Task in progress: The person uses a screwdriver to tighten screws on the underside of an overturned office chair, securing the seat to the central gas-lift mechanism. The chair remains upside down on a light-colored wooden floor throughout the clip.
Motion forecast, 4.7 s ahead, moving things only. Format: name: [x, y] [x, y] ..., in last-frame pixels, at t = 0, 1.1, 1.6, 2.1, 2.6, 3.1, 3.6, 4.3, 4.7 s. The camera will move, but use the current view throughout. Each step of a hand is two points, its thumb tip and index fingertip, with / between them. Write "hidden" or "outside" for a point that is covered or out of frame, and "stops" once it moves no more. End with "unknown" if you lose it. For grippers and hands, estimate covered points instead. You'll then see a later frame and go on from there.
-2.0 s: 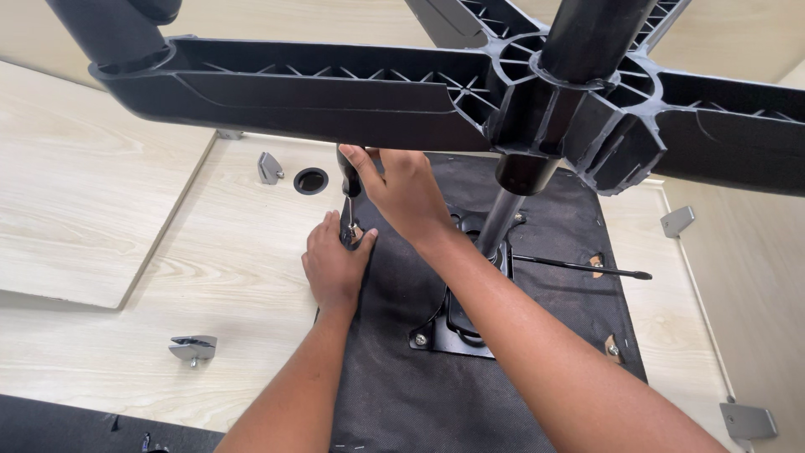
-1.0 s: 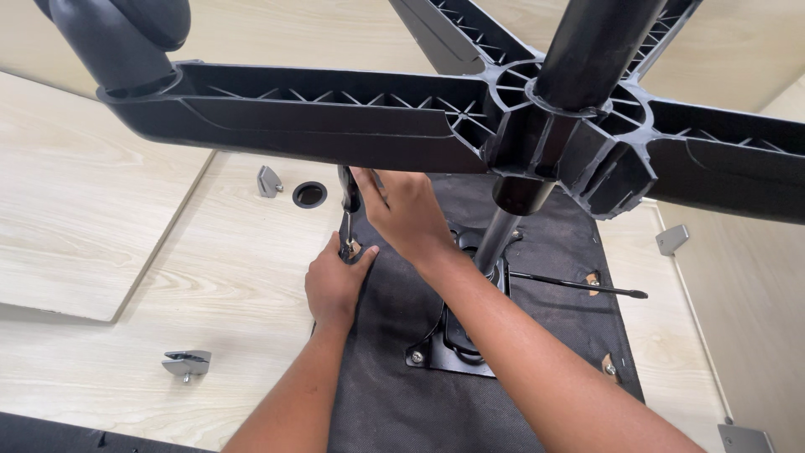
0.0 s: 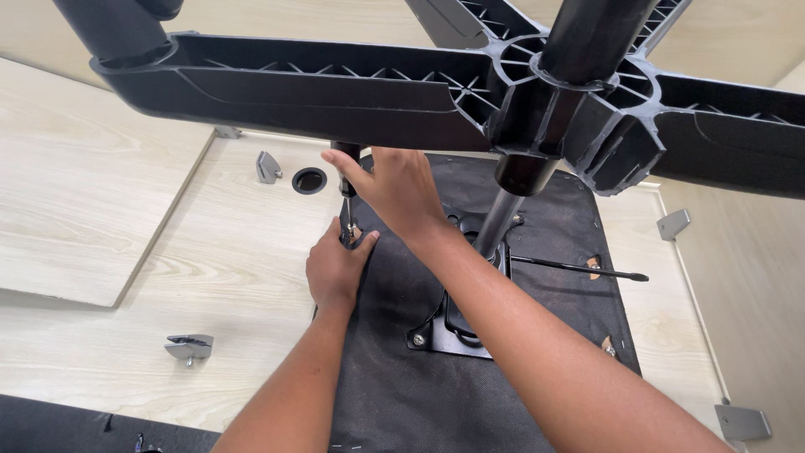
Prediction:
left hand: [379, 236]/[337, 222] [379, 237]/[344, 229] [378, 236]/[343, 228] [379, 235]/[350, 238] [379, 235]/[349, 235] [378, 236]/[348, 234] [380, 235]/[348, 231] [378, 235]/[352, 237] [379, 235]/[355, 238]

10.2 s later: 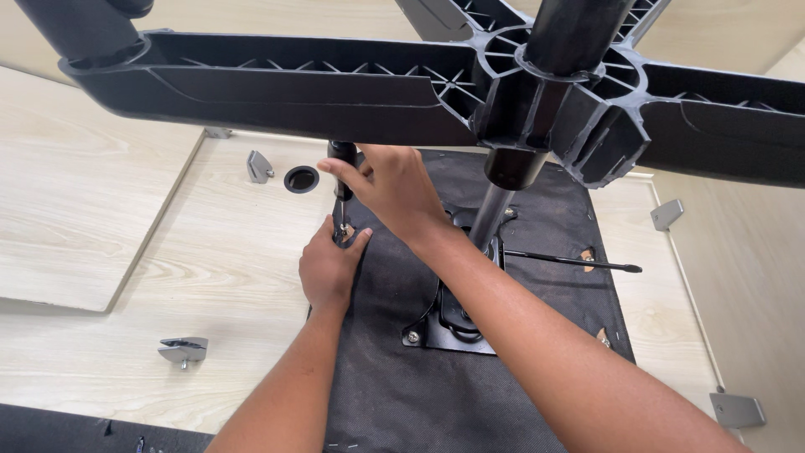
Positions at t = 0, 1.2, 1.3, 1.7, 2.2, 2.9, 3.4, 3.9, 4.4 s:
right hand: [321, 167]/[338, 143] [330, 157]/[328, 148] [330, 158]/[330, 141] [330, 164]/[339, 165] [331, 159]/[330, 147] [333, 155]/[341, 165] [338, 156]/[345, 173] [347, 160]/[342, 135] [334, 169]/[343, 146]

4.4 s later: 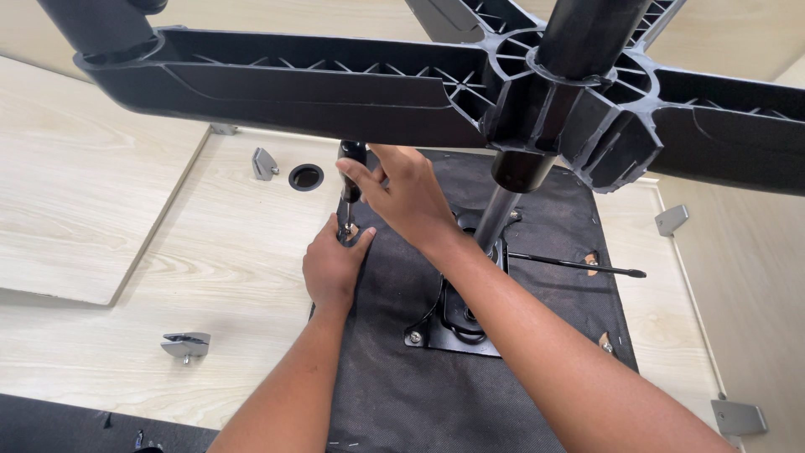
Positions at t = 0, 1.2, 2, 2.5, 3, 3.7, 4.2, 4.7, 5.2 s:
left hand: [376, 231]/[335, 218] [375, 233]/[342, 228] [375, 233]/[334, 219] [376, 232]/[338, 222] [375, 233]/[347, 233] [375, 234]/[335, 221] [375, 233]/[347, 233] [374, 233]/[340, 225] [375, 231]/[339, 223]
right hand: [341, 167]/[350, 144] [343, 156]/[350, 160] [339, 167]/[366, 182] [333, 177]/[356, 163] [338, 167]/[347, 163] [340, 180]/[363, 177] [344, 174]/[366, 171] [343, 165]/[365, 184] [341, 161]/[360, 176]

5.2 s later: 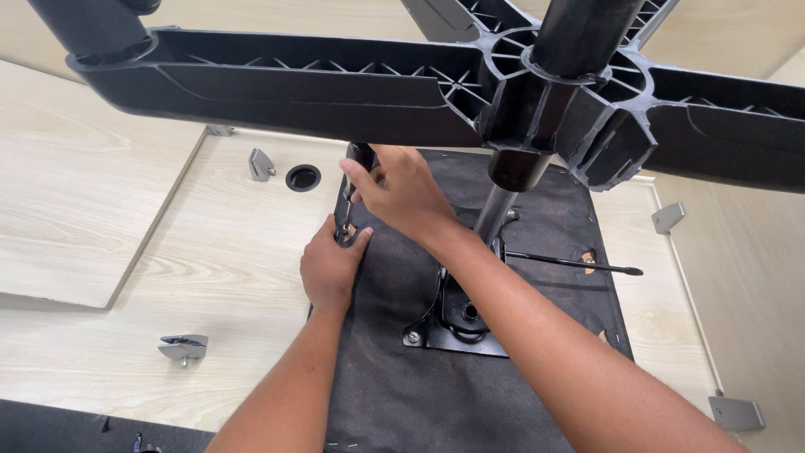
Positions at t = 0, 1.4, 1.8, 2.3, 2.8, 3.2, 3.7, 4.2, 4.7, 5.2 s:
left hand: [373, 231]/[337, 223] [371, 233]/[347, 234] [372, 232]/[332, 220] [372, 233]/[342, 229] [372, 232]/[338, 223] [372, 235]/[345, 233] [373, 234]/[341, 227] [373, 234]/[335, 222] [372, 234]/[348, 236] [371, 235]/[337, 227]
right hand: [338, 162]/[357, 177] [337, 163]/[351, 169] [340, 169]/[364, 175] [339, 170]/[357, 151] [337, 170]/[347, 147] [341, 175]/[358, 160] [335, 179]/[355, 163] [343, 182]/[345, 144] [339, 176]/[364, 175] [350, 172]/[360, 169]

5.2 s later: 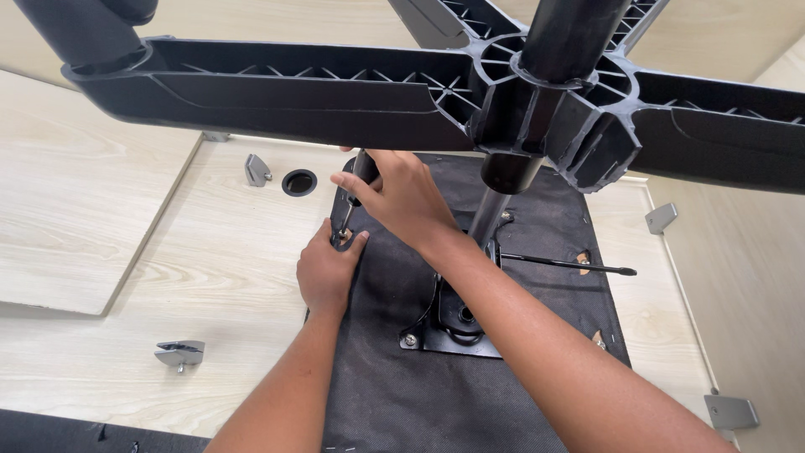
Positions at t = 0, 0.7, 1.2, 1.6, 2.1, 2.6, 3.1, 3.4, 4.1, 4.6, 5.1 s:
left hand: [368, 237]/[334, 229] [369, 236]/[347, 243] [369, 236]/[343, 237] [368, 236]/[340, 234] [369, 237]/[334, 227] [368, 236]/[341, 236] [370, 236]/[336, 228] [369, 236]/[336, 228] [369, 235]/[334, 229] [368, 236]/[342, 235] [369, 236]/[337, 231]
right hand: [346, 174]/[356, 172] [335, 174]/[352, 160] [349, 168]/[362, 179] [347, 167]/[360, 178] [339, 176]/[356, 174] [343, 173]/[349, 152] [343, 167]/[357, 179] [347, 164]/[357, 176] [345, 166]/[366, 166] stops

